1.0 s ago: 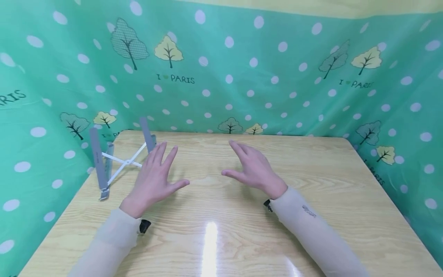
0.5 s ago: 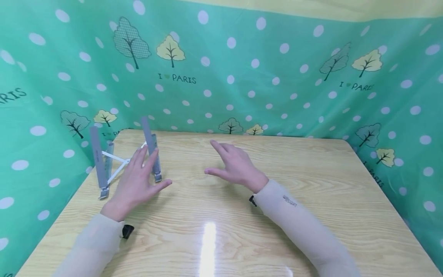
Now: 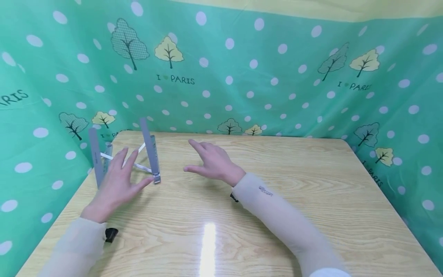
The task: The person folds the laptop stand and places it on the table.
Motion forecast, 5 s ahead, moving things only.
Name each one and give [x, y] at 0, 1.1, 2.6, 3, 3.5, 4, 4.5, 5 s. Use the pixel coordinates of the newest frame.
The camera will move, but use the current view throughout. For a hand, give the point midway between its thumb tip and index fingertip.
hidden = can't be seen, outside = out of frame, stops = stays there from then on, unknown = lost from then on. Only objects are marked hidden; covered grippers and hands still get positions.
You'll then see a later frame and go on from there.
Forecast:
gray folding laptop stand: [127, 162] [127, 162] [128, 162] [128, 163] [134, 162] [135, 163] [136, 164] [143, 163]
left hand: [139, 165] [103, 155] [89, 160] [90, 160] [95, 160] [97, 161] [99, 161] [106, 161]
right hand: [183, 154] [157, 145] [150, 150] [151, 150] [155, 150] [155, 148] [155, 147] [161, 147]

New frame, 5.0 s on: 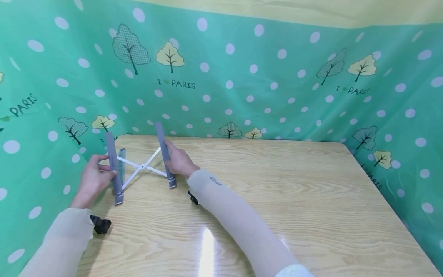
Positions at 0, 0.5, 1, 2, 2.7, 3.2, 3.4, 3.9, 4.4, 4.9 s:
gray folding laptop stand: [143, 167] [149, 166] [155, 165] [166, 165] [174, 165] [178, 165] [181, 165] [185, 164] [188, 165] [193, 165]
left hand: [106, 165] [112, 164] [118, 163] [132, 161] [140, 161] [145, 160] [147, 160] [153, 160] [156, 160] [161, 160]
right hand: [162, 151] [167, 151] [173, 150] [185, 150] [193, 151] [197, 150] [199, 151] [204, 151] [208, 152] [213, 152]

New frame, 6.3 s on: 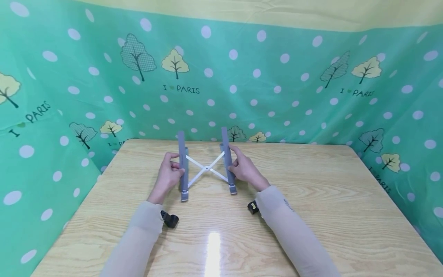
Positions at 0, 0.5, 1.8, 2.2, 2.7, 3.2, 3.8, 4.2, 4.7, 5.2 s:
gray folding laptop stand: [207, 168] [212, 169] [223, 170] [227, 170] [231, 171] stops
left hand: [177, 163] [183, 163] [195, 163] [198, 163] [203, 163] stops
right hand: [226, 156] [232, 158] [244, 159] [247, 160] [252, 161] [255, 161] stops

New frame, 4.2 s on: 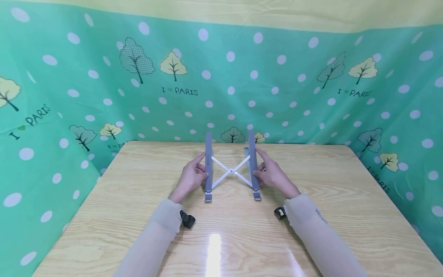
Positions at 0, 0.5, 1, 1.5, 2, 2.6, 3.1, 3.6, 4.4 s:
left hand: [203, 164] [203, 164] [203, 164] [203, 164] [204, 164] [204, 164] [204, 164] [212, 166] [212, 164]

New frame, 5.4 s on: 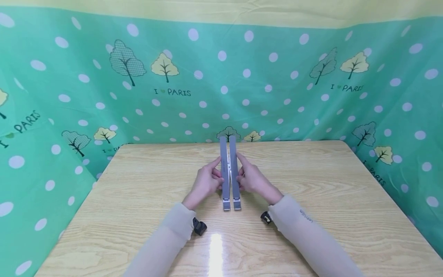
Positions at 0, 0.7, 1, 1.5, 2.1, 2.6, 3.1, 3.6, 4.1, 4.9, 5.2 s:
left hand: [219, 169] [221, 170] [222, 171] [221, 171] [220, 179] [222, 193] [223, 194] [219, 192] [217, 189] [219, 191] [219, 192]
right hand: [235, 165] [234, 166] [234, 166] [235, 168] [238, 156] [234, 150] [235, 150] [240, 151] [243, 152] [242, 148] [243, 149]

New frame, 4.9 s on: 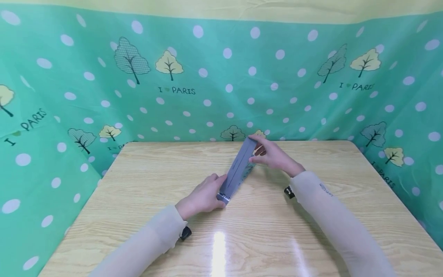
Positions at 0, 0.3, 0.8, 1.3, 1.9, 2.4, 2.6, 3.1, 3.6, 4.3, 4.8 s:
left hand: [223, 191] [223, 192] [221, 190] [217, 187] [213, 181] [204, 191] [205, 190] [204, 185] [204, 180] [206, 172] [206, 171]
right hand: [247, 148] [248, 148] [250, 151] [253, 154] [255, 153] [256, 150] [256, 150] [259, 157] [261, 164] [260, 171] [262, 167]

